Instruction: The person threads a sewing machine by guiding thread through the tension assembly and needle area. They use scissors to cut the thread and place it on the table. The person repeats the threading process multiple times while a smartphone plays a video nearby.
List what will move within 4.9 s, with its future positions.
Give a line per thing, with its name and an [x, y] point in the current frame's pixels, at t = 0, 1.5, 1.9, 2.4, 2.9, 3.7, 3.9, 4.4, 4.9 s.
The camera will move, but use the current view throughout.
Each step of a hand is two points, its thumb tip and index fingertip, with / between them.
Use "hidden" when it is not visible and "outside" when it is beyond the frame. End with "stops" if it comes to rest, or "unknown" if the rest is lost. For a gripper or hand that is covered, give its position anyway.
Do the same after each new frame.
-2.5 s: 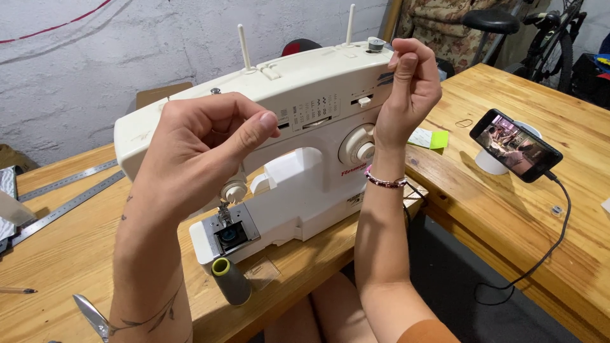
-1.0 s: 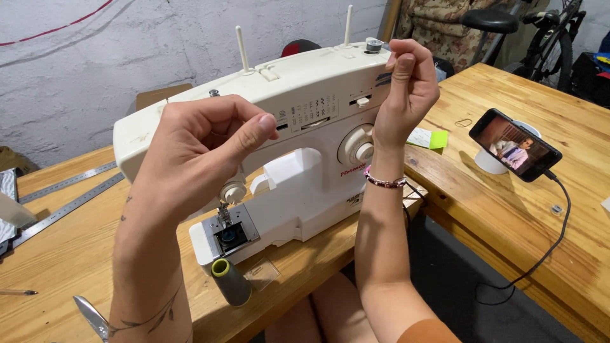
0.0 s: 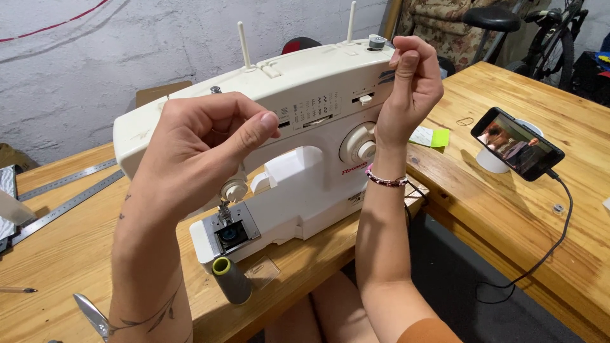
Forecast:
left hand: [274, 118]/[277, 142] [277, 118]/[280, 142] [276, 121]/[279, 141] [276, 129]/[285, 138] [279, 132]/[281, 149] [287, 134]/[279, 152] [288, 137]/[280, 153] [300, 148]/[294, 158] [297, 144]/[284, 161]
right hand: [413, 52]/[396, 43] [413, 52]/[396, 43] [411, 53]/[395, 44] [442, 113]/[425, 114] [417, 59]/[413, 46] [384, 41]/[373, 47] [393, 38]/[383, 24] [469, 163]/[499, 133] [461, 161]/[501, 133]

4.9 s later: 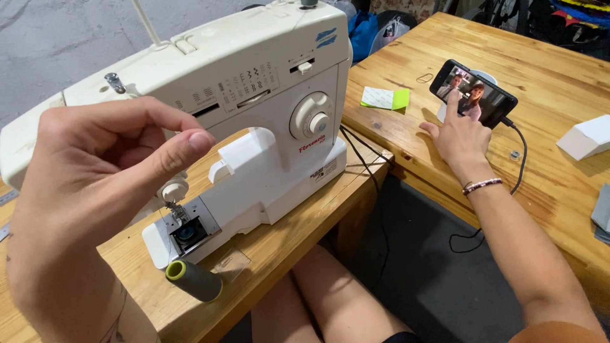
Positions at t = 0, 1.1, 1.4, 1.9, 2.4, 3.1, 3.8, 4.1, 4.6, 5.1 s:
gray thread cone with yellow core: [194, 280] [194, 280] [194, 280] [194, 280] [194, 280] [194, 280] [194, 280] [194, 280] [187, 279] outside
silver metal scissors: outside outside outside outside [366, 124] [286, 262] outside outside stops
left hand: [210, 136]/[202, 157] [9, 237]/[43, 246] [34, 250]/[64, 251] [34, 195]/[48, 183] outside outside/[28, 194] outside outside outside outside
right hand: [420, 121]/[456, 87] outside outside outside [429, 126]/[398, 179] [337, 313]/[359, 276] outside [182, 341]/[186, 342] [192, 308]/[189, 270] outside/[178, 316]

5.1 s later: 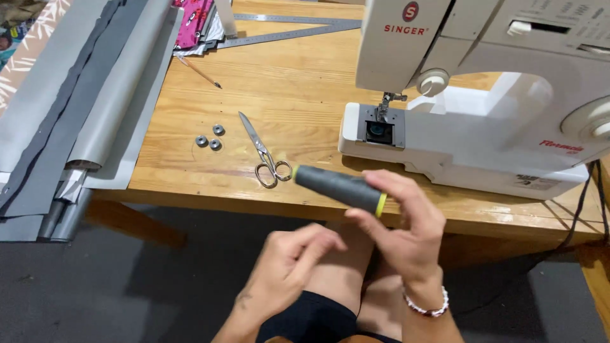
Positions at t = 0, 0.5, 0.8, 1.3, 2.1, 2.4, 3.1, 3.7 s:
gray thread cone with yellow core: [338, 189] [358, 219] [357, 216] [377, 266] [350, 202] [353, 220] [337, 180] [295, 121]
left hand: [331, 237]/[343, 250] [331, 234]/[330, 256] [344, 250]/[341, 260] [338, 230]/[339, 241] [323, 205]/[325, 224] [330, 208]/[320, 219] [351, 195]/[348, 183] [261, 137]/[237, 99]
right hand: [350, 214]/[373, 178] [379, 247]/[403, 218] [378, 228]/[395, 203] [415, 253]/[384, 238] [354, 222]/[379, 196] [372, 211]/[366, 174] [341, 207]/[353, 206] [319, 216]/[320, 216]

